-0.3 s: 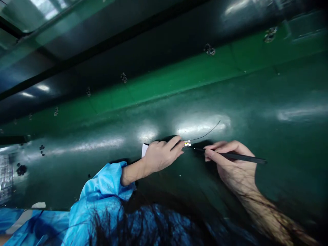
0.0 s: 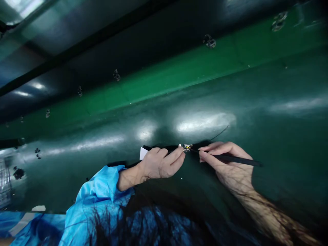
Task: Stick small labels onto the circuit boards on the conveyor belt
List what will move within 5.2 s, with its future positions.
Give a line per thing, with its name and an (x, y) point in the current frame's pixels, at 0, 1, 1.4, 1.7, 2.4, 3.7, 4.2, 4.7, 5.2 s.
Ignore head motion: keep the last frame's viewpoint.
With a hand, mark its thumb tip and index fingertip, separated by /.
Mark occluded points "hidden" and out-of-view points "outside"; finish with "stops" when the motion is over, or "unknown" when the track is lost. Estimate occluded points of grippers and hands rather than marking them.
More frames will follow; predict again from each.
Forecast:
black tweezers: (227, 158) (226, 160) (226, 160) (226, 160) (226, 161) hidden hidden hidden (242, 169)
white label sheet: (144, 154) (145, 154) (145, 152) (145, 152) (145, 153) (160, 164) (106, 95) (177, 147) (201, 157)
small circuit board with wire: (186, 148) (189, 148) (189, 145) (189, 145) (189, 145) (188, 150) (119, 75) (94, 72) (94, 72)
left hand: (177, 156)/(183, 156) (177, 157)/(185, 158) (179, 155)/(186, 153) (179, 155)/(186, 153) (178, 156)/(186, 153) (176, 146)/(183, 135) (121, 59)/(118, 68) (175, 120)/(181, 115) (206, 160)/(199, 143)
right hand: (198, 153)/(210, 156) (196, 154)/(205, 157) (196, 155)/(203, 158) (196, 154)/(203, 157) (195, 155)/(202, 158) (187, 145)/(181, 147) (204, 148)/(200, 146) unknown

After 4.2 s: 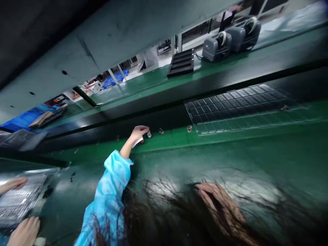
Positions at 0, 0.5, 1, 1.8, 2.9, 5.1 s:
black tweezers: hidden hidden (233, 218) (261, 232) (268, 234) hidden
white label sheet: (138, 141) (184, 193) (202, 203) (213, 210) (211, 213) (201, 168)
small circuit board with wire: (149, 135) (142, 135) (142, 135) (142, 135) (142, 135) hidden
left hand: (151, 126)/(149, 129) (181, 168)/(186, 165) (205, 205)/(201, 190) (211, 210)/(217, 209) (211, 212)/(213, 209) (228, 158)/(220, 162)

